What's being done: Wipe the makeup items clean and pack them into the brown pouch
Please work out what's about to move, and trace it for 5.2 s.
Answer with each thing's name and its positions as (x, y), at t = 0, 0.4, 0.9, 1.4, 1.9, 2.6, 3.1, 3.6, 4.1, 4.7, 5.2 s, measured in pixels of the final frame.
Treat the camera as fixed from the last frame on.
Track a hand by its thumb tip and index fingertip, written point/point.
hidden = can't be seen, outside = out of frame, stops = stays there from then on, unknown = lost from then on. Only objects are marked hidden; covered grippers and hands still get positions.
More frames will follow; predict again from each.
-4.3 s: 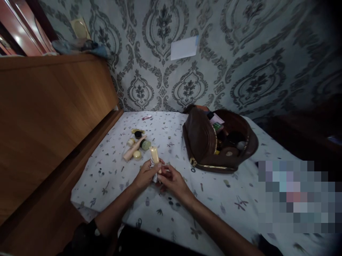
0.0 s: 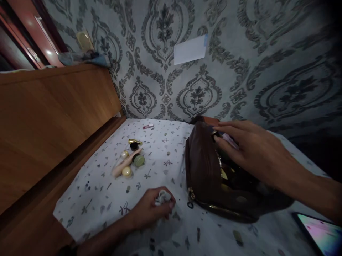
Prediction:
crumpled white wipe: (163, 198) (126, 136) (132, 127) (141, 142) (155, 165) (154, 186) (149, 191) (143, 174) (150, 185) (141, 184) (145, 197)
pink lip gloss tube: (148, 127) (148, 127) (148, 127) (151, 126) (161, 161) (159, 184) (156, 190) (155, 182) (158, 187) (154, 184) (156, 195)
left hand: (177, 204)/(174, 205) (134, 137)/(132, 140) (134, 129)/(135, 130) (149, 129)/(149, 128) (150, 162)/(161, 157) (158, 186)/(163, 175) (153, 178)/(154, 169) (142, 166)/(147, 166) (154, 185)/(153, 182) (144, 173)/(144, 183) (149, 187)/(148, 191)
right hand: (214, 136)/(211, 131) (158, 191)/(156, 198) (148, 177)/(144, 179) (150, 182)/(146, 178) (163, 169)/(163, 161) (158, 193)/(163, 188) (153, 197)/(154, 190) (155, 191)/(158, 185) (152, 195)/(156, 184) (155, 194)/(157, 184) (149, 200)/(151, 193)

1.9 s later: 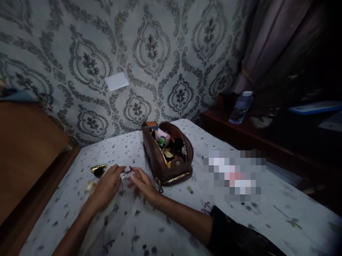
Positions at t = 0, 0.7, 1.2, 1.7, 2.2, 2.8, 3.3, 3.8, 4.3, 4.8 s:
crumpled white wipe: (123, 178) (127, 196) (125, 204) (114, 192) (124, 198) (115, 202) (121, 209) (125, 207) (119, 210) (115, 214)
pink lip gloss tube: (128, 171) (132, 192) (132, 199) (128, 193) (133, 195) (128, 195) (132, 203) (134, 203) (130, 203) (127, 201)
left hand: (118, 178)/(126, 167) (130, 193)/(133, 181) (124, 189)/(123, 181) (110, 185)/(116, 183) (127, 194)/(126, 193) (113, 189)/(117, 200) (122, 197)/(122, 203) (127, 204)/(129, 202) (118, 205)/(119, 205) (120, 226)/(119, 213)
right hand: (128, 175)/(128, 170) (130, 198)/(135, 192) (130, 206)/(128, 200) (129, 199)/(132, 193) (128, 205)/(130, 193) (131, 202)/(130, 193) (127, 212)/(127, 204) (130, 211)/(127, 206) (128, 212)/(129, 205) (130, 204)/(130, 198)

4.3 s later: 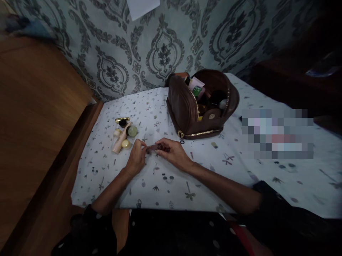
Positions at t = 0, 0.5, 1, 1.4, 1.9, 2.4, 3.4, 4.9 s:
crumpled white wipe: (146, 150) (143, 152) (149, 152) (144, 153) (140, 155) (155, 153) (153, 154) (139, 160)
pink lip gloss tube: (154, 147) (152, 145) (155, 148) (152, 150) (149, 151) (160, 150) (158, 151) (148, 156)
left hand: (145, 147)/(146, 146) (146, 160)/(146, 152) (148, 153)/(151, 149) (142, 153)/(146, 151) (137, 157)/(142, 154) (152, 153)/(159, 151) (151, 155)/(157, 153) (136, 162)/(140, 158)
right hand: (155, 151)/(155, 147) (156, 146)/(156, 142) (157, 151)/(152, 137) (156, 153)/(151, 145) (153, 152)/(153, 147) (156, 154)/(155, 151) (155, 155)/(151, 143) (152, 157)/(152, 154)

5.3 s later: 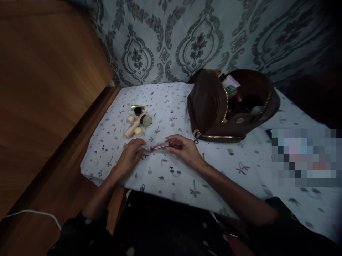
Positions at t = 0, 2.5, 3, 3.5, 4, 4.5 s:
crumpled white wipe: (146, 150) hidden hidden hidden (137, 138) (130, 136)
right hand: (165, 148)/(165, 140) (242, 89)/(240, 85) (246, 89)/(235, 83) (262, 54)/(250, 56) (164, 125)/(159, 123) (141, 108)/(142, 106)

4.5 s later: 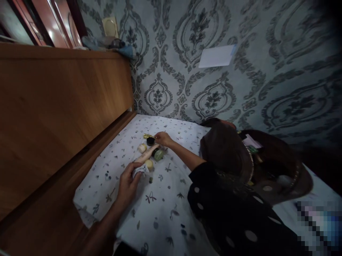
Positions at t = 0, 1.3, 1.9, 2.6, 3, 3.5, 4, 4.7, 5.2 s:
crumpled white wipe: (141, 171) (138, 171) (173, 196) (164, 185) (159, 182) (171, 191) (165, 185) (176, 193) (163, 183)
shiny gold cosmetic tube: (150, 137) (163, 133) (183, 199) (176, 193) (174, 192) (181, 194) (178, 192) (185, 194) (178, 189)
left hand: (141, 170)/(142, 166) (138, 173)/(140, 169) (167, 195)/(176, 192) (159, 185)/(168, 182) (156, 181)/(163, 178) (164, 190)/(174, 186) (159, 185)/(167, 181) (168, 192)/(177, 187) (158, 184)/(164, 179)
right hand: (153, 138)/(154, 136) (162, 137)/(163, 139) (178, 199)/(176, 196) (178, 199)/(176, 196) (181, 197)/(178, 193) (181, 195)/(179, 194) (181, 196)/(179, 193) (183, 196)/(178, 190) (184, 194)/(179, 188)

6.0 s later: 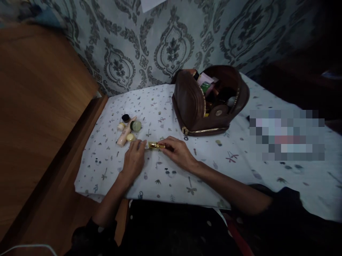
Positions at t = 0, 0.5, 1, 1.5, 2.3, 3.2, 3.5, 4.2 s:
crumpled white wipe: (146, 146) (154, 148) (143, 148) (151, 148) (154, 149) (156, 157) (148, 151) (150, 145)
left hand: (141, 148)/(147, 142) (146, 150)/(153, 143) (137, 149)/(143, 143) (145, 150)/(152, 143) (147, 151)/(154, 143) (159, 148)/(157, 140) (147, 145)/(148, 138) (153, 146)/(152, 138)
right hand: (161, 148)/(156, 145) (161, 147)/(157, 146) (162, 148)/(158, 145) (161, 146)/(158, 147) (160, 145)/(162, 151) (160, 143)/(159, 148) (162, 143)/(161, 143) (158, 147)/(159, 147)

